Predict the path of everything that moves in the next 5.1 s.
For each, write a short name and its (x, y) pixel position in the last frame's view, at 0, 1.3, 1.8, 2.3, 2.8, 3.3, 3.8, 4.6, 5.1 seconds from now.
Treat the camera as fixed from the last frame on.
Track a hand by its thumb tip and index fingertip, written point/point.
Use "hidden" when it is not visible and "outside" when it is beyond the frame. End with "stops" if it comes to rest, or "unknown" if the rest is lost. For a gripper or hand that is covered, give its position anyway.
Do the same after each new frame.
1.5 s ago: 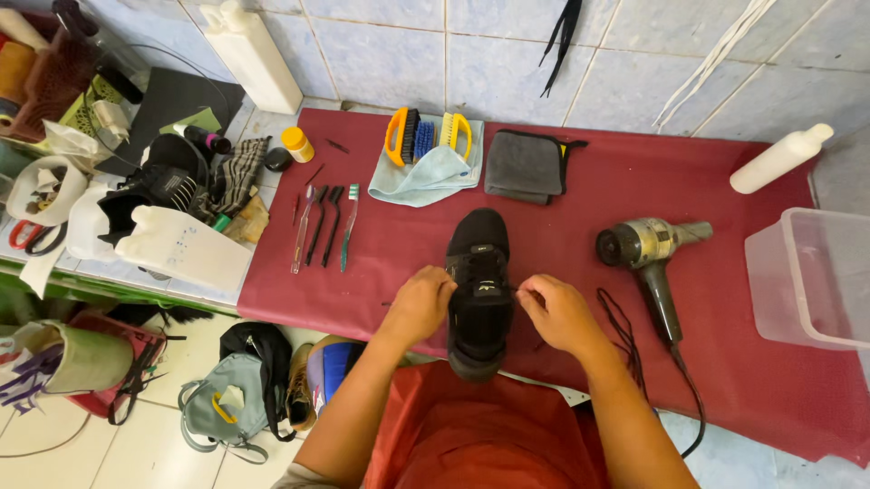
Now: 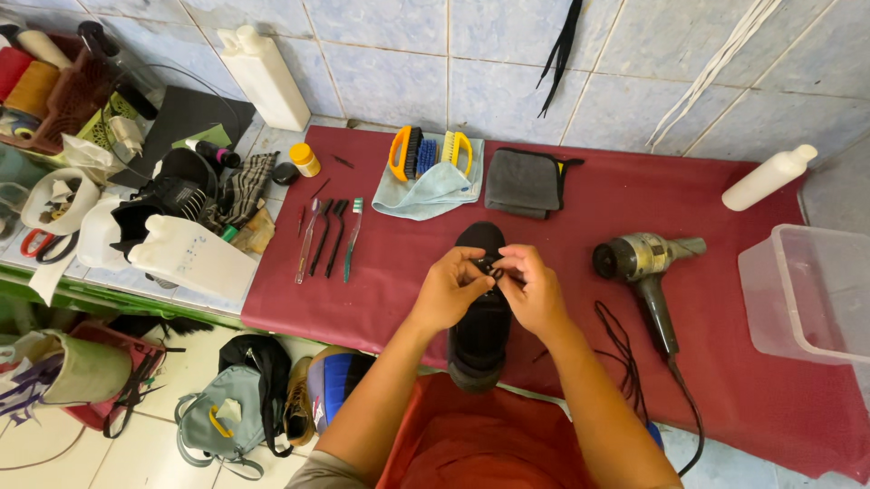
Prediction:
left hand: (491, 282)/(482, 259) (484, 269)/(486, 269) (489, 273)/(490, 273) (491, 279)/(490, 276) (489, 270)/(491, 256) (488, 270)/(486, 262) (484, 270)/(481, 261) (490, 267)/(487, 259) (483, 275)/(485, 267)
right hand: (496, 271)/(502, 252) (502, 273)/(501, 270) (497, 270)/(490, 264) (487, 261)/(481, 259) (485, 271)/(480, 274) (488, 280)/(489, 257) stops

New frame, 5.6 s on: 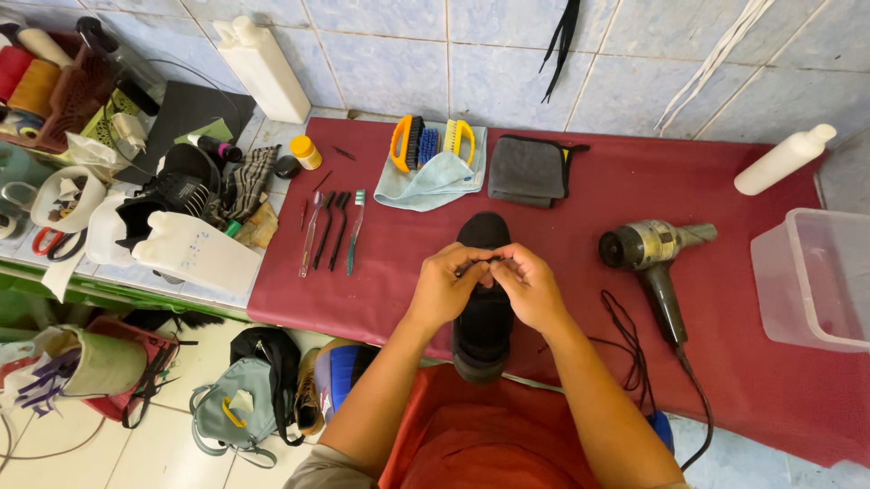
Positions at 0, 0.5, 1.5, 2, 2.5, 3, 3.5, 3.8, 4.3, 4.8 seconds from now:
right hand: (490, 264)/(483, 255) (495, 268)/(490, 257) (497, 262)/(491, 256) (488, 257)/(489, 237) (490, 265)/(495, 248) (495, 265)/(504, 258) (504, 270)/(509, 259) (493, 269)/(497, 258) (515, 253)/(520, 245) (520, 258)/(524, 256)

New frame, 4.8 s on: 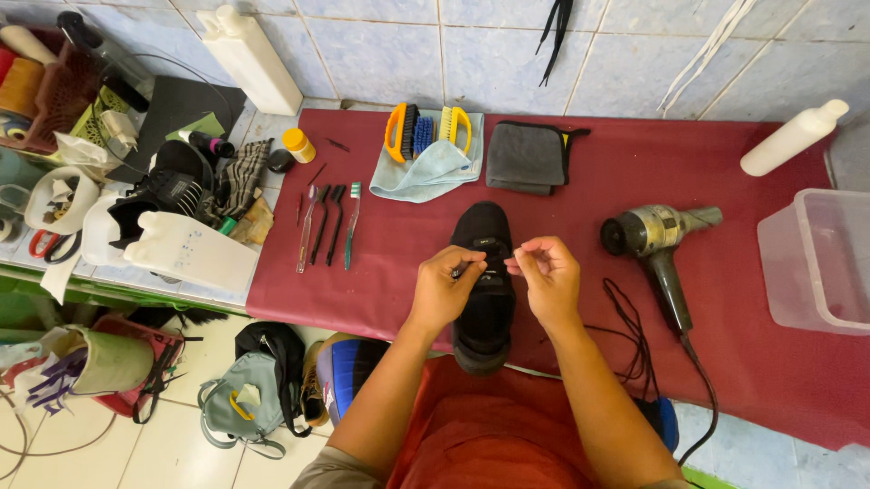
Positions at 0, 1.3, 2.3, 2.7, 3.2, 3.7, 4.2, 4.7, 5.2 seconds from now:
left hand: (484, 262)/(486, 256) (491, 270)/(492, 260) (487, 277)/(485, 249) (470, 274)/(473, 262) (464, 271)/(470, 268) (467, 242)/(474, 241) (485, 253)/(484, 244) (484, 277)/(478, 255) (477, 278)/(493, 263)
right hand: (519, 250)/(523, 247) (514, 260)/(513, 254) (515, 260)/(508, 251) (513, 268)/(506, 256) (491, 264)/(487, 252) (493, 264)/(491, 256) (496, 261)/(495, 253) (496, 256)/(495, 249) (499, 253)/(497, 248)

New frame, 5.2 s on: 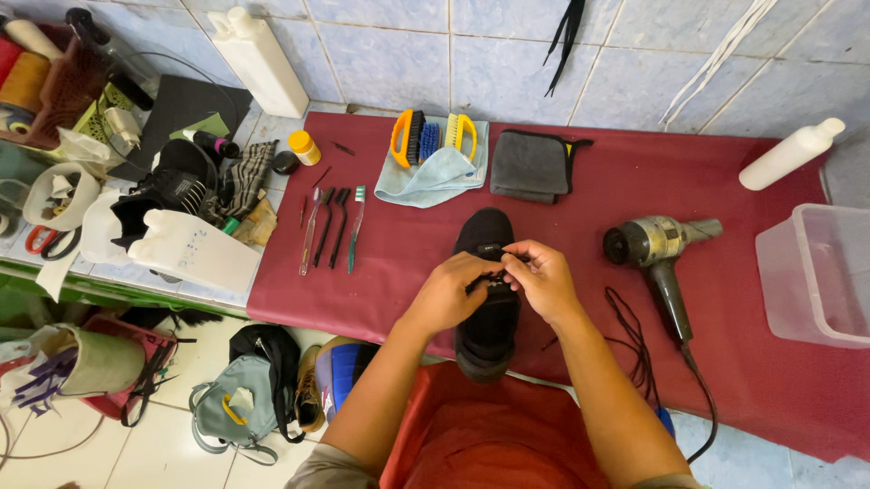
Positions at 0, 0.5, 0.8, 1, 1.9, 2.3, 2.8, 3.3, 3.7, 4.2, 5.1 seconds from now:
left hand: (485, 283)/(502, 268) (488, 278)/(496, 273) (493, 276)/(497, 276) (492, 270)/(486, 272) (493, 271)/(493, 274) (486, 269)/(487, 270) (482, 272)/(483, 277) (493, 269)/(487, 272) (486, 266)/(496, 268) (483, 268)/(488, 266) (485, 267)/(478, 258)

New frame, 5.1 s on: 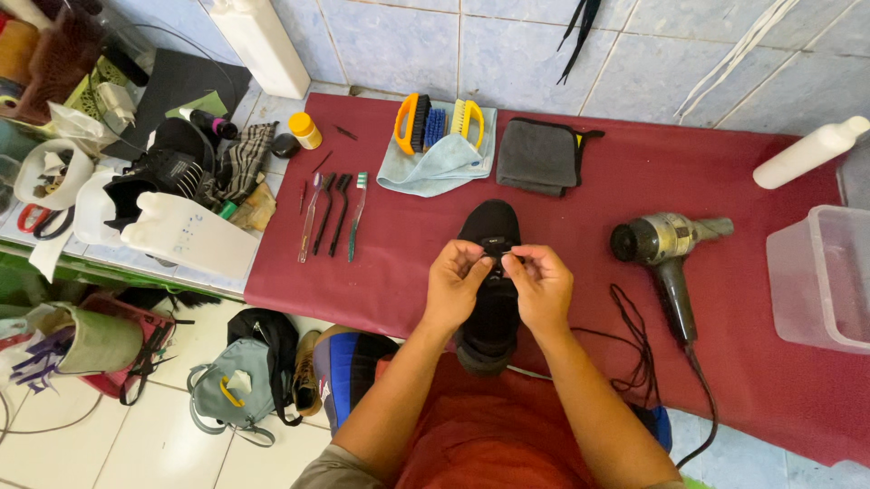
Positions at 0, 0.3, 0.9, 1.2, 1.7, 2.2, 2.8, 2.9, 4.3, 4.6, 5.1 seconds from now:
black shoelace: (496, 254) (496, 253) (496, 255) (496, 256) (501, 266) (503, 257) (498, 260) (497, 262) (500, 271) (500, 268) (496, 263)
left hand: (488, 260)/(481, 251) (486, 264)/(482, 247) (477, 251)/(489, 229) (484, 236)/(487, 228) (497, 284)/(488, 275) (495, 270)/(494, 249) (491, 259)/(478, 252) (488, 265)/(480, 251) (492, 284)/(487, 274) (486, 279)/(494, 268) (486, 271)/(486, 254)

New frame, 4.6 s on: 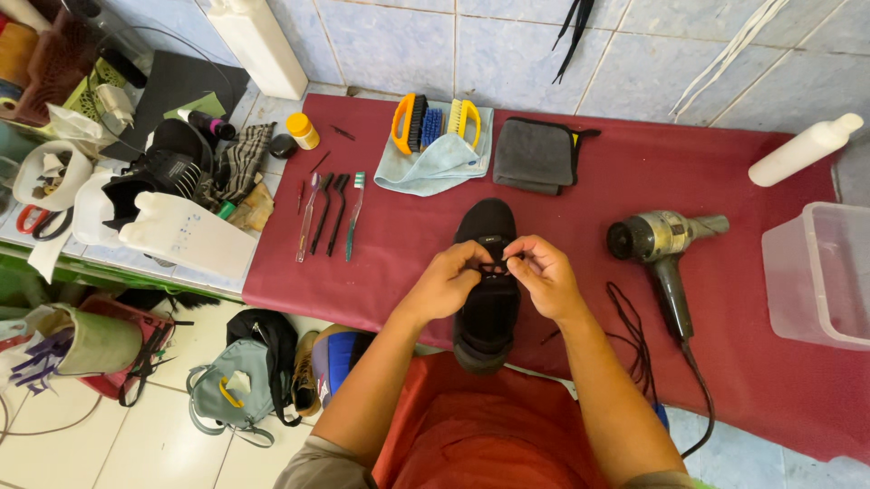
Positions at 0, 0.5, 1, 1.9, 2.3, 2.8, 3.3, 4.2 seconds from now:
left hand: (482, 272)/(491, 261) (483, 265)/(483, 248) (481, 256)/(479, 248) (475, 251)/(478, 247) (474, 254)/(480, 247) (478, 265)/(472, 263) (476, 265)/(477, 262) (480, 265)/(487, 264)
right hand: (512, 259)/(507, 250) (504, 261)/(500, 255) (504, 261)/(501, 257) (507, 260)/(504, 253) (506, 260)/(501, 247) (505, 259)/(509, 262) (503, 260)/(511, 267) (503, 260)/(519, 267)

